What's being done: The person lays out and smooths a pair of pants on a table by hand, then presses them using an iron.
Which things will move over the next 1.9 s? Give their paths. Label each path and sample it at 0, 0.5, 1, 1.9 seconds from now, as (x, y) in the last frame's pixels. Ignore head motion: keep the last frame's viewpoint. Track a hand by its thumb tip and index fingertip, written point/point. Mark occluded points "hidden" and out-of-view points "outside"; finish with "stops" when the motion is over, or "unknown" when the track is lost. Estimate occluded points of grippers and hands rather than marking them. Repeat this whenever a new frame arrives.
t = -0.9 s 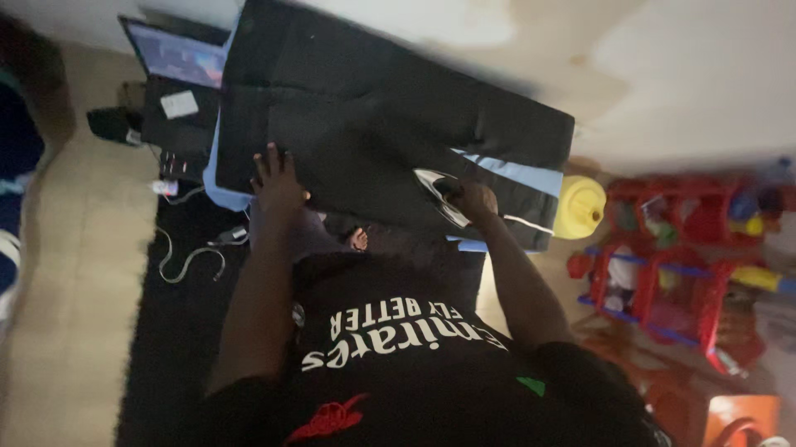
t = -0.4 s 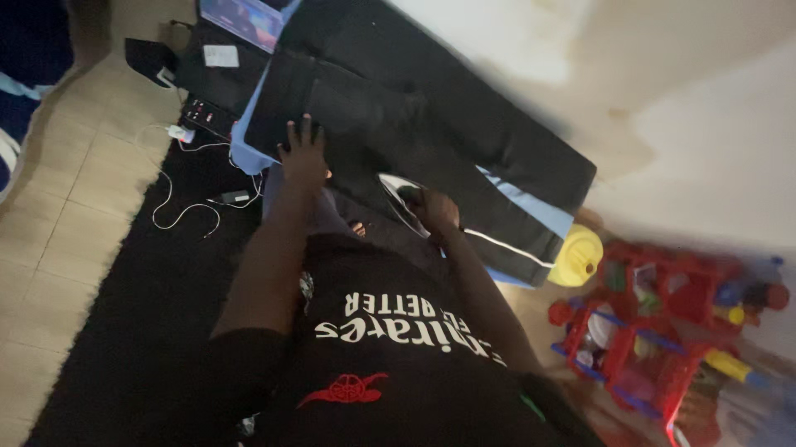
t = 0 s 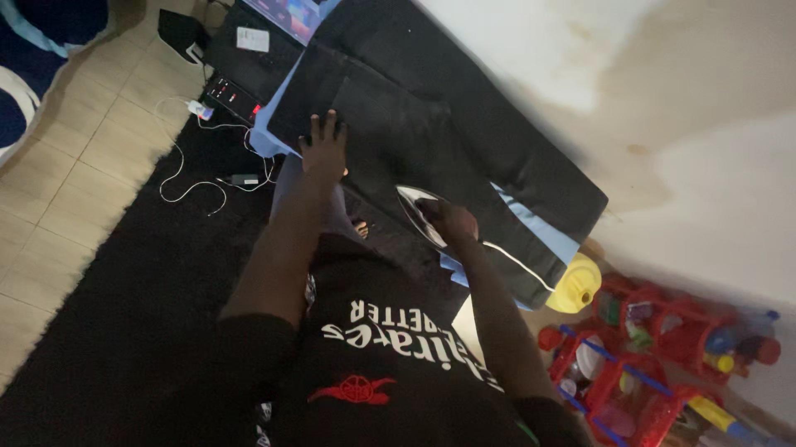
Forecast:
clothes iron with white cord: (427, 216) (437, 216) (422, 217) (385, 208)
left hand: (345, 166)/(344, 122) (336, 175)/(334, 143) (320, 167)/(321, 176) (328, 162)/(335, 167)
right hand: (428, 210)/(438, 207) (435, 215)/(447, 211) (419, 219)/(434, 213) (381, 218)/(389, 200)

